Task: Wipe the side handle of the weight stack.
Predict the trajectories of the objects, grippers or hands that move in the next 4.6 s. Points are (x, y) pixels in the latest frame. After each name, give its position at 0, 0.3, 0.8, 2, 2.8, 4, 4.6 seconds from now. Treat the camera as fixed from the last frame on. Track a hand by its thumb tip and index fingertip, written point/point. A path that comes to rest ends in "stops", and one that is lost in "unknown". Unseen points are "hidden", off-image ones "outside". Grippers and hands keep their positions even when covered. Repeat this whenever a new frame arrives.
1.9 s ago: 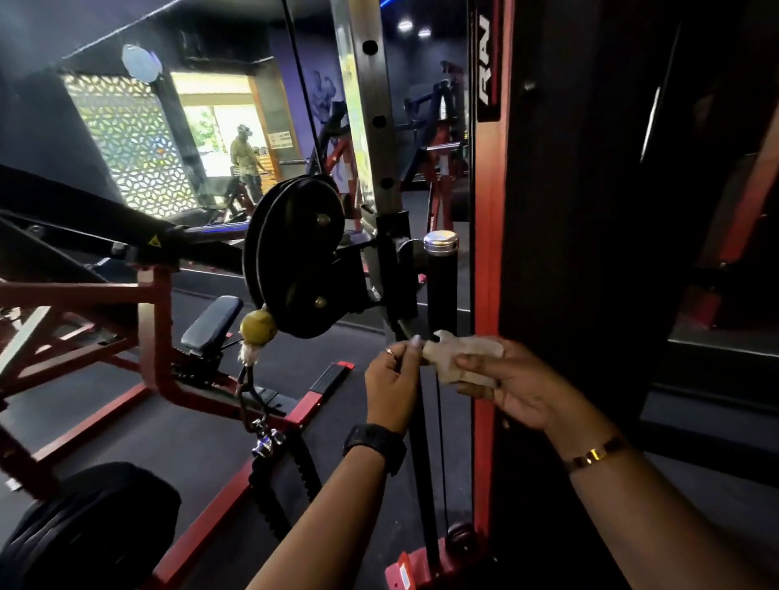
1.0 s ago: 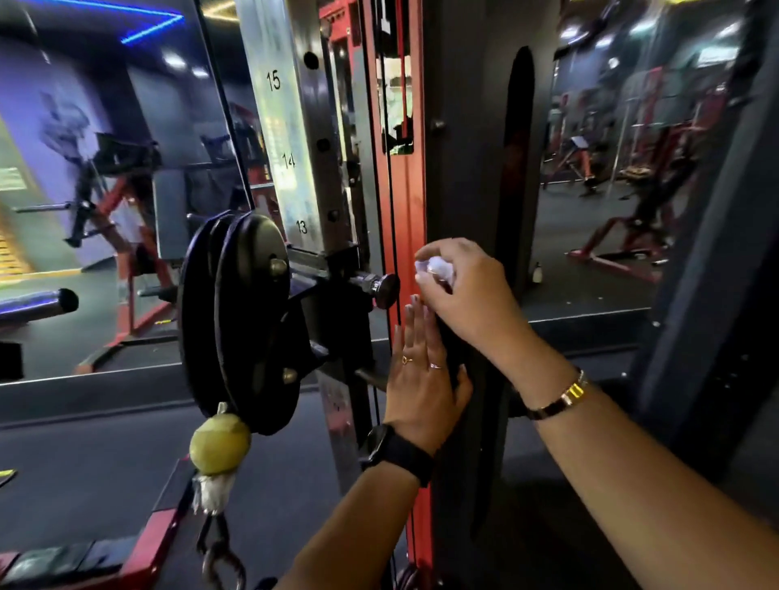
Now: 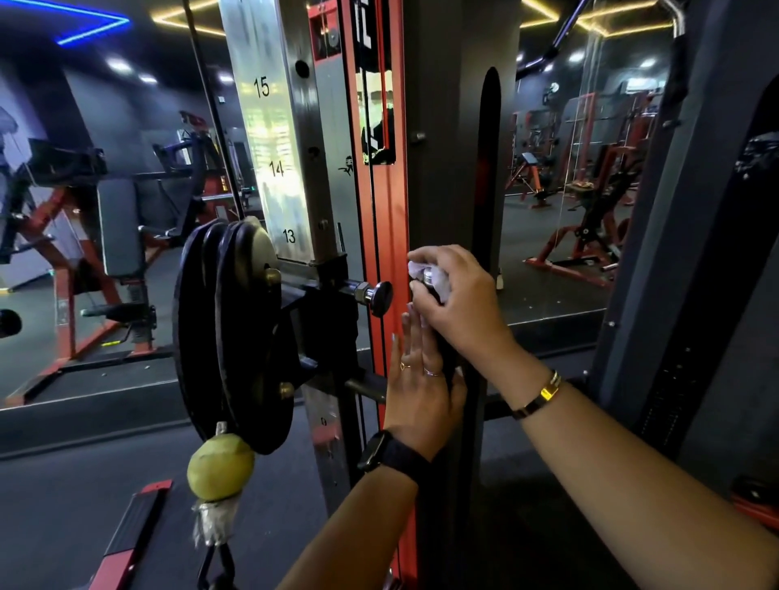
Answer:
white cleaning wipe: (431, 277) (426, 274) (425, 305) (422, 284) (422, 311) hidden (368, 375)
left hand: (457, 365)/(416, 310) (452, 391)/(417, 334) (443, 402)/(417, 341) (416, 417)/(403, 356) (402, 421)/(400, 356) (364, 409)/(376, 351) (373, 394)/(373, 345)
right hand: (415, 278)/(412, 251) (458, 314)/(433, 268) (454, 348)/(426, 314) (447, 316)/(417, 288) (443, 347)/(422, 317) (426, 369)/(402, 338) (378, 410)/(382, 369)

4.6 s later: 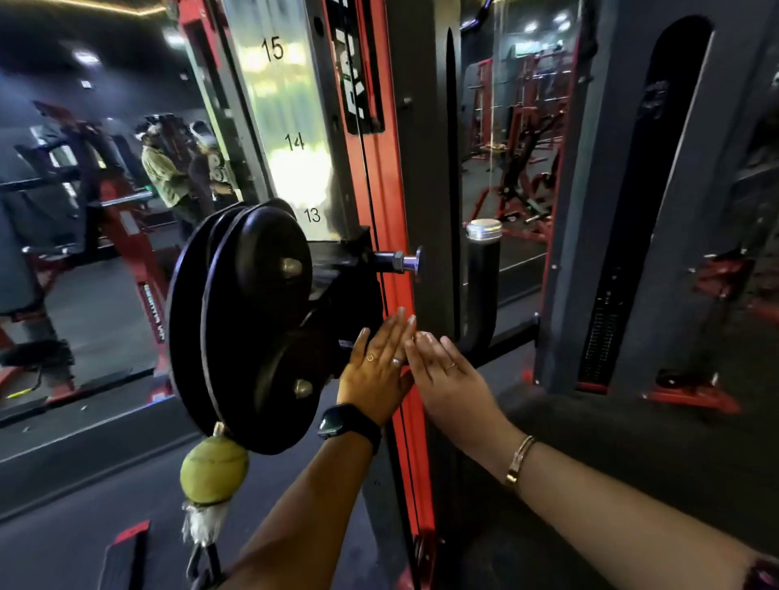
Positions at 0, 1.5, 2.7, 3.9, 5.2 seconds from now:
white cleaning wipe: (408, 342) hidden (455, 281) (448, 335) (470, 371)
left hand: (413, 360)/(403, 314) (412, 364)/(404, 317) (448, 358)/(431, 303) (446, 361)/(424, 301) (461, 352)/(430, 307)
right hand: (426, 372)/(419, 334) (429, 370)/(427, 344) (493, 280)/(466, 268) (465, 384)/(438, 347) (459, 369)/(456, 360)

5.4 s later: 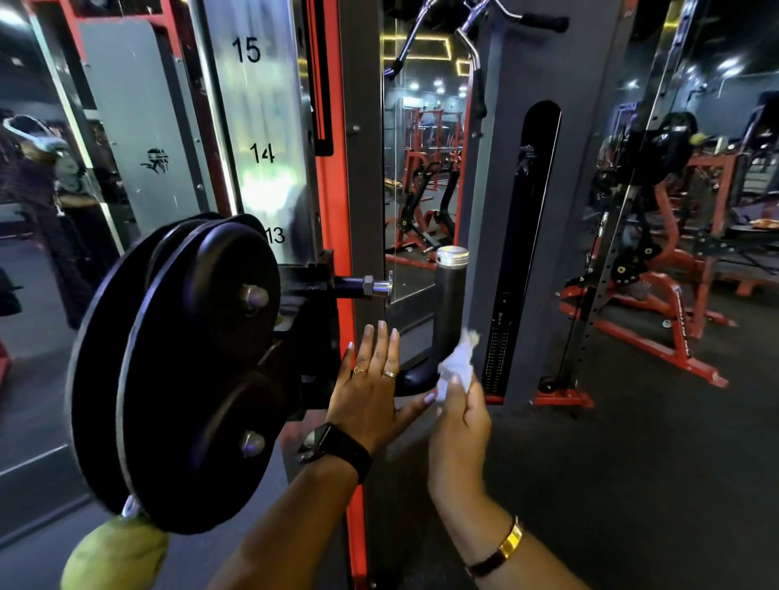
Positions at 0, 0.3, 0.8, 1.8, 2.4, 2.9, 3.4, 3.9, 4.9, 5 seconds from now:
white cleaning wipe: (456, 365) (449, 266) (414, 358) (410, 371) (425, 352) (434, 261) (434, 357) (443, 333) (460, 287) (474, 261)
left hand: (428, 378)/(384, 347) (430, 380)/(385, 341) (421, 404)/(384, 338) (430, 410)/(386, 336) (430, 413)/(389, 330) (434, 406)/(387, 336) (418, 403)/(386, 334) (451, 350)/(427, 285) (472, 297)/(449, 217) (454, 304)/(450, 217)
right hand: (453, 376)/(444, 358) (463, 312)/(459, 262) (421, 403)/(406, 366) (445, 408)/(415, 383) (466, 365)/(435, 341) (468, 287)/(435, 272) (440, 410)/(418, 375) (452, 269)/(423, 243) (456, 295)/(437, 283) (465, 258)/(453, 258)

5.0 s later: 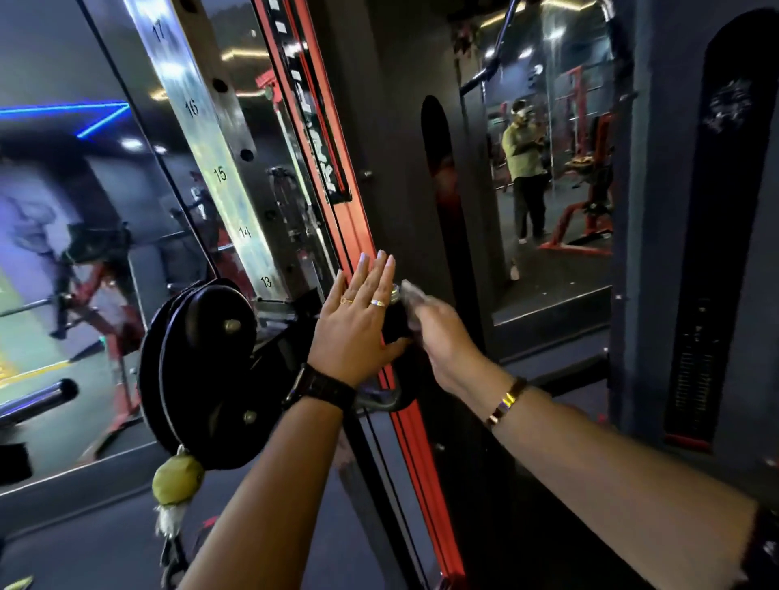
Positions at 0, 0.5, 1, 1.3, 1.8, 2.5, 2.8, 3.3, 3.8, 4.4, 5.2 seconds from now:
white cleaning wipe: (411, 297) (420, 364) (412, 339) (406, 318) (402, 334) (408, 361) (411, 373) (398, 339) (402, 370) (406, 364) (352, 374)
left hand: (403, 336)/(386, 258) (416, 347)/(414, 252) (409, 349)/(417, 255) (386, 360)/(402, 270) (405, 316)/(392, 277) (410, 328)/(400, 293) (403, 319)/(402, 283) (402, 319)/(384, 287) (398, 325)/(384, 284) (400, 326)/(386, 286) (394, 348)/(368, 317)
right hand: (401, 294)/(384, 296) (420, 371)/(403, 364) (410, 362)/(410, 313) (402, 308)/(384, 315) (387, 336)/(397, 347) (383, 330)/(370, 326) (415, 384)/(391, 356) (395, 329)/(369, 320) (407, 367)/(379, 362) (415, 360)/(390, 365) (381, 367)/(350, 385)

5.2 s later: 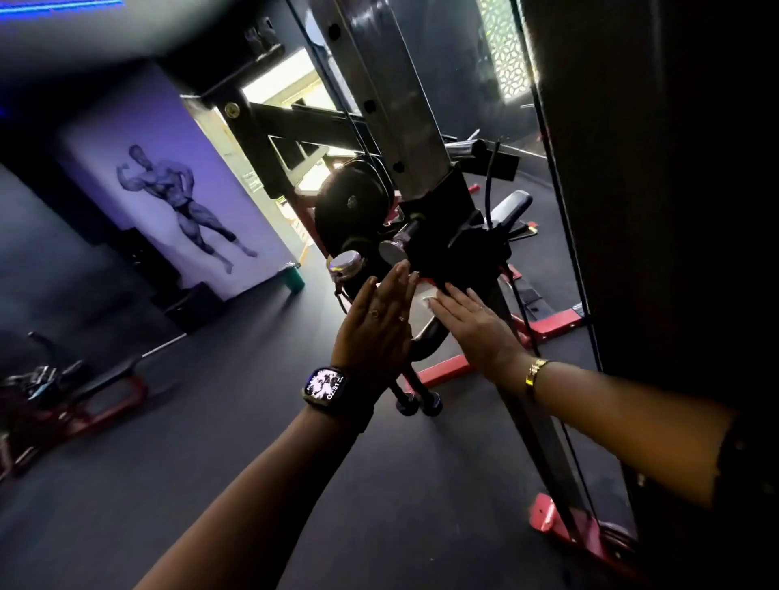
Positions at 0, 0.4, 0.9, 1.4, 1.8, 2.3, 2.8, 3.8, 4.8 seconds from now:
white cleaning wipe: (427, 297) (410, 327) (449, 291) (411, 329) (431, 310) (443, 287) (412, 332) (390, 308) (346, 309)
left hand: (405, 313)/(408, 266) (420, 339)/(405, 267) (423, 348)/(398, 267) (421, 337)/(402, 268) (424, 348)/(402, 270) (425, 352)/(404, 274) (420, 340)/(402, 273) (391, 298)/(327, 251) (323, 262)/(333, 238)
right hand: (468, 318)/(441, 303) (428, 356)/(405, 323) (467, 339)/(446, 306) (433, 356)/(410, 340) (434, 326)/(428, 316) (462, 314)/(444, 297) (440, 364)/(413, 327) (393, 293)/(376, 279) (385, 328)/(363, 325)

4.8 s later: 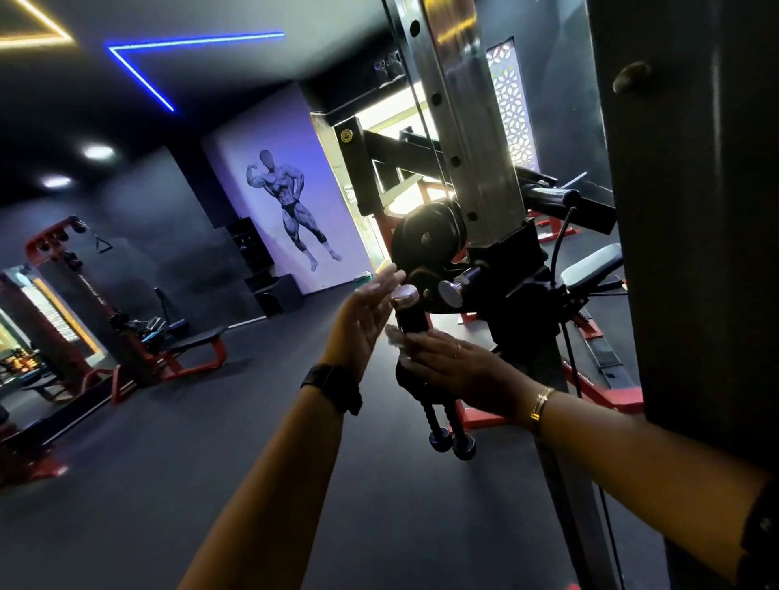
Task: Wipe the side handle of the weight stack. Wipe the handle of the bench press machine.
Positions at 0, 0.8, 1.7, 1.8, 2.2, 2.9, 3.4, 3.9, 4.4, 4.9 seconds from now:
white cleaning wipe: (396, 336) (438, 323) (451, 362) (453, 366) (453, 342) (394, 454) (330, 487) (254, 501) (219, 495) (221, 460)
left hand: (383, 292)/(398, 271) (437, 291)/(456, 252) (436, 287)/(450, 257) (434, 287)/(450, 256) (423, 291)/(434, 244) (350, 433)/(387, 433) (317, 484)/(325, 480) (215, 475)/(242, 480) (207, 483)/(222, 490) (208, 454)/(222, 458)
right hand: (427, 361)/(408, 353) (462, 351)/(435, 328) (486, 403)/(466, 355) (454, 400)/(451, 356) (451, 330)/(443, 321) (390, 440)/(385, 441) (341, 490)/(340, 469) (270, 481)/(260, 471) (237, 472)/(220, 469) (222, 432)/(229, 430)

